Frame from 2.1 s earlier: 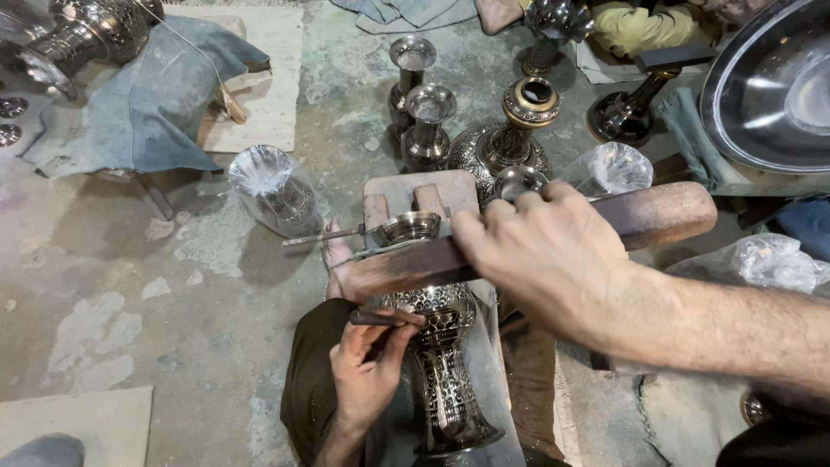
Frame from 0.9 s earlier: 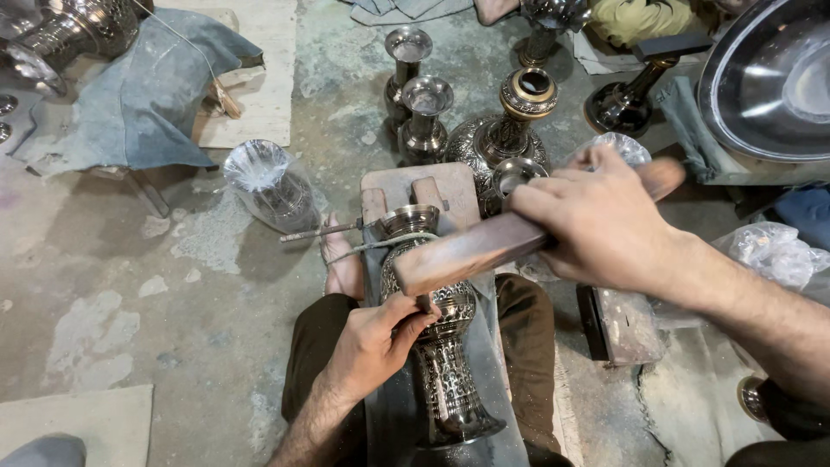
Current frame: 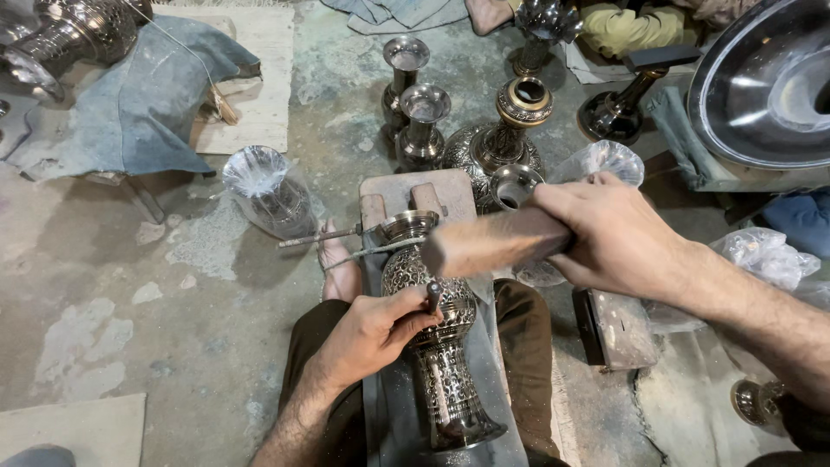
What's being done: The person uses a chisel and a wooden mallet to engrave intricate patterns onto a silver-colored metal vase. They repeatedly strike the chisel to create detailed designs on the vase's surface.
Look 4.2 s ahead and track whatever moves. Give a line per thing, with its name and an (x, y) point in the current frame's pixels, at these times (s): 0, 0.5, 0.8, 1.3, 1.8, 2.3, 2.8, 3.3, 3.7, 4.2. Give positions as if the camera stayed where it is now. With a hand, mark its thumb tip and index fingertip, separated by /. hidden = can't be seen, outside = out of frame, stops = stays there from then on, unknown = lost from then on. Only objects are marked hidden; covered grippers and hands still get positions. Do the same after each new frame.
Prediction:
long wooden mallet: (545, 233) (549, 219) (553, 245) (533, 233) (535, 231) (431, 187) (453, 185) (470, 178) (439, 159) (452, 160)
small dark metal chisel: (433, 297) (425, 292) (414, 298) (376, 300) (381, 303) (380, 297) (385, 291) (394, 289) stops
left hand: (433, 326)/(436, 303) (431, 316)/(432, 291) (425, 321)/(421, 304) (400, 314)/(394, 299) (404, 317)/(391, 297) (401, 312)/(387, 291) (404, 309)/(393, 286) (407, 307)/(401, 284) stops
right hand: (550, 255)/(534, 221) (552, 239)/(536, 210) (539, 254)/(527, 232) (527, 254)/(518, 224) (522, 232)/(510, 219) (452, 206)/(410, 184) (466, 196)/(442, 176) (458, 186)/(446, 179) (425, 198)/(419, 158) (439, 195)/(449, 165)

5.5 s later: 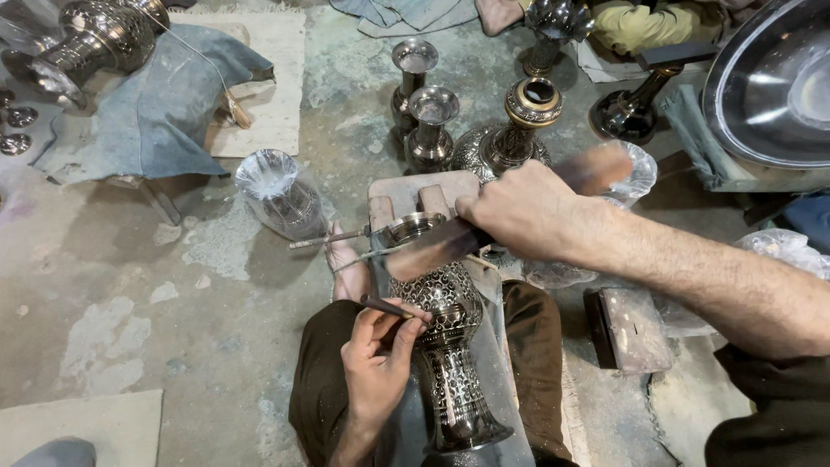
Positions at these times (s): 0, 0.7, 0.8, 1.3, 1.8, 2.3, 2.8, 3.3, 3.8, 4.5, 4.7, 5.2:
long wooden mallet: (510, 213) (436, 214) (457, 194) (434, 206) (450, 212) (451, 217) (461, 209) (486, 214) (469, 189) (366, 214) (353, 233) (357, 233)
small dark metal chisel: (393, 309) (392, 308) (392, 308) (393, 306) (396, 308) (400, 309) (399, 303) (403, 307) (396, 304) (374, 330) stops
left hand: (414, 322)/(402, 301) (414, 324)/(400, 302) (413, 321)/(401, 300) (413, 321)/(401, 299) (411, 321)/(402, 300) (410, 323)/(405, 306) (411, 321)/(407, 300) (411, 322)/(407, 298) (410, 321)/(404, 302) (400, 335)/(381, 317) (400, 335)/(380, 318) (403, 337)/(388, 324)
right hand: (488, 218)/(480, 205) (446, 224)/(430, 205) (445, 208)/(439, 196) (446, 216)/(434, 197) (462, 217)/(443, 197) (466, 232)/(454, 210) (472, 226)/(464, 192) (488, 215)/(473, 199) (462, 225)/(467, 196) (406, 232)/(376, 207) (382, 237)/(345, 219) (385, 240)/(350, 220)

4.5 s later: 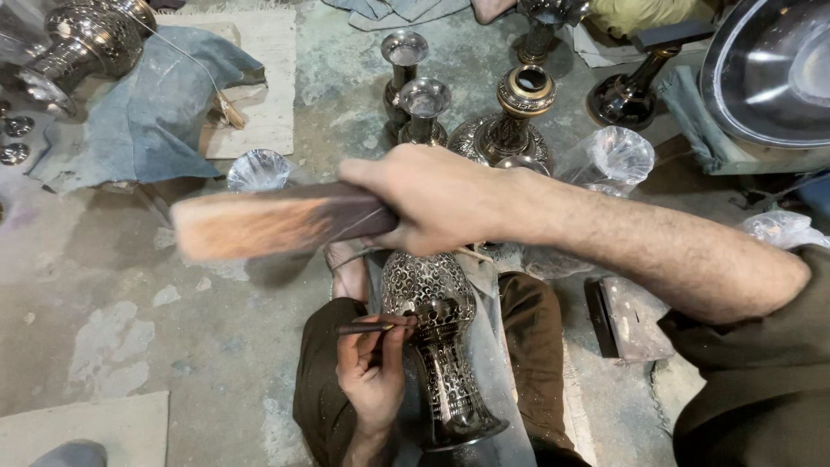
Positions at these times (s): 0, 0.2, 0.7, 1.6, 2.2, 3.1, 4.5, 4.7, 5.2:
long wooden mallet: (357, 211) (344, 231) (348, 231) (353, 235) (413, 218) (484, 219) (531, 274) (516, 221) (449, 202)
small dark metal chisel: (372, 327) (373, 327) (374, 331) (377, 330) (382, 329) (386, 326) (384, 307) stops
left hand: (398, 330)/(378, 314) (398, 331)/(378, 314) (402, 333)/(385, 320) (403, 332)/(387, 316) (403, 333)/(389, 314) (408, 329)/(396, 307) stops
right hand: (398, 228)/(367, 204) (373, 234)/(335, 218) (377, 237)/(341, 218) (390, 242)/(350, 212) (389, 245)/(385, 216) (460, 229)/(443, 195) (545, 293)/(539, 261) (528, 234)/(514, 201) (463, 206)/(444, 186)

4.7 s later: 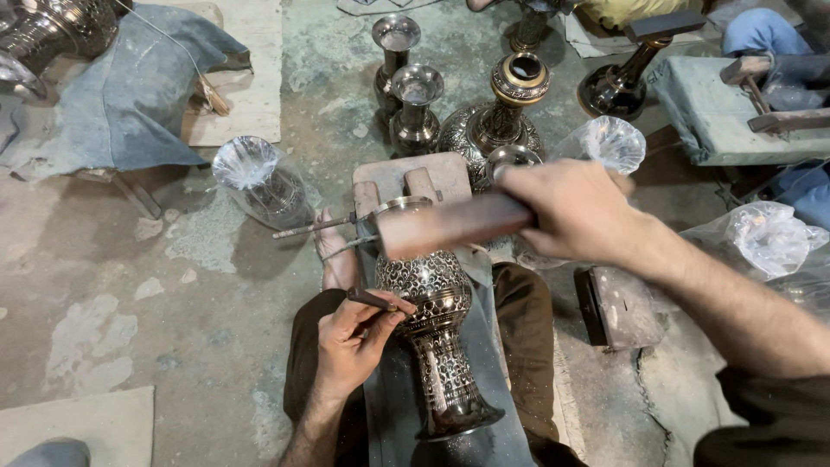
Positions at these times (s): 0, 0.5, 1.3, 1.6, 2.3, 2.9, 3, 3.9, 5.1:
long wooden mallet: (512, 211) (446, 191) (466, 203) (469, 206) (462, 207) (445, 188) (475, 184) (520, 283) (517, 366)
small dark metal chisel: (377, 301) (377, 301) (383, 304) (389, 303) (390, 296) (379, 289) (383, 295) (377, 295) (396, 328)
left hand: (398, 313)/(391, 296) (398, 314)/(391, 296) (400, 315)/(395, 303) (401, 315)/(394, 301) (404, 315)/(406, 292) (396, 307)/(394, 291) (396, 307)/(392, 291) (392, 312)/(392, 293) (418, 348)/(416, 328)
right hand: (524, 225)/(510, 191) (460, 196)/(441, 175) (467, 206)/(452, 183) (477, 211)/(452, 187) (497, 208)/(479, 190) (474, 209)/(466, 180) (464, 195)/(462, 171) (535, 314)/(524, 261) (499, 407)/(494, 365)

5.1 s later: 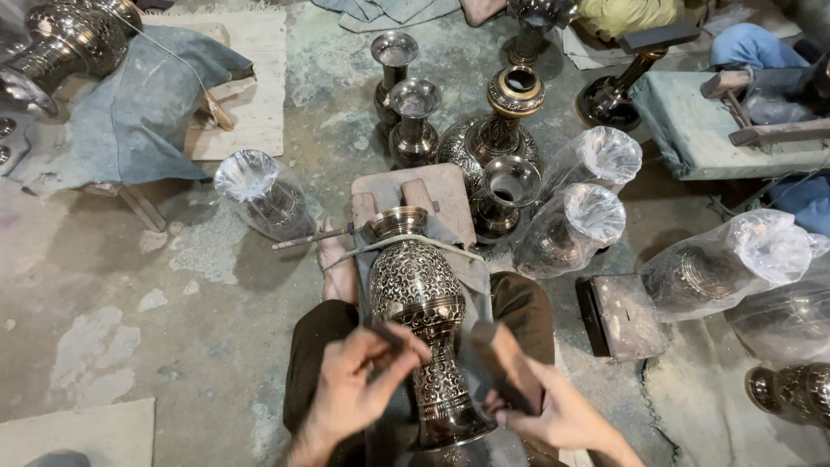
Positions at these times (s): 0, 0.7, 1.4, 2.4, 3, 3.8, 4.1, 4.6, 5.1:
long wooden mallet: (516, 376) (564, 288) (572, 281) (572, 286) (578, 282) (622, 276) (573, 293) (584, 292) (578, 278)
small dark metal chisel: (392, 337) (440, 308) (451, 305) (452, 307) (452, 306) (454, 307) (451, 314) (455, 311) (450, 302)
left hand: (413, 357)/(412, 337) (436, 327)/(445, 301) stops
right hand: (498, 419)/(493, 376) (553, 310)/(555, 285) (578, 303)/(568, 264) (582, 300)/(568, 263) (580, 300)/(570, 265) (580, 300)/(571, 262) (573, 296)/(571, 270) (573, 298)/(572, 269) (571, 291)/(572, 269)

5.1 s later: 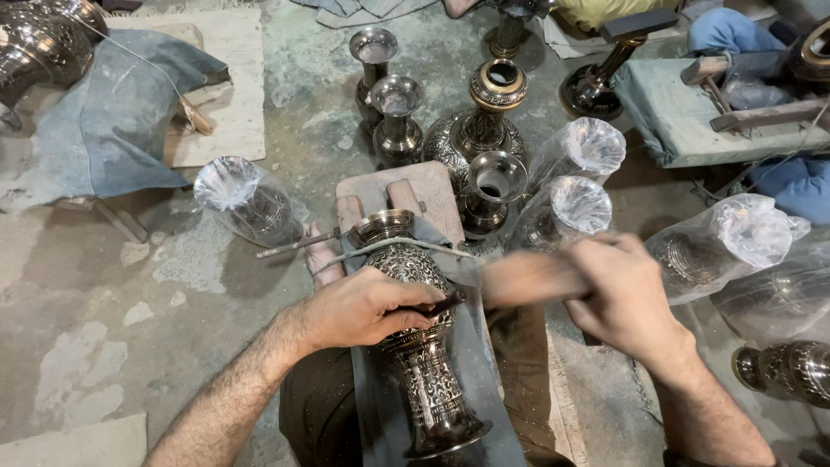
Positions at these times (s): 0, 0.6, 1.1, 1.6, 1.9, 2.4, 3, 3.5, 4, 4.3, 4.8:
long wooden mallet: (568, 274) (573, 249) (566, 256) (564, 248) (579, 260) (571, 273) (552, 256) (549, 242) (545, 263) (549, 257) (574, 246)
small dark metal chisel: (442, 305) (448, 297) (446, 295) (445, 297) (443, 302) (442, 307) (433, 283) (437, 287) stops
left hand: (429, 329)/(443, 304) (431, 325)/(444, 303) (432, 326)/(445, 299) (429, 326)/(443, 298) (426, 327)/(443, 302) (424, 327)/(446, 303) (422, 314)/(429, 293) (420, 316)/(431, 297) (421, 319)/(431, 299) (420, 317)/(438, 297) (422, 314)/(441, 297)
right hand: (561, 286)/(562, 265) (556, 269)/(554, 246) (559, 272)/(542, 242) (566, 272)/(548, 232) (555, 274)/(555, 250) (574, 293)/(557, 244) (538, 317)/(542, 252) (533, 295)/(530, 257) (541, 293)/(534, 255) (543, 292)/(534, 253) (542, 281)/(542, 237)

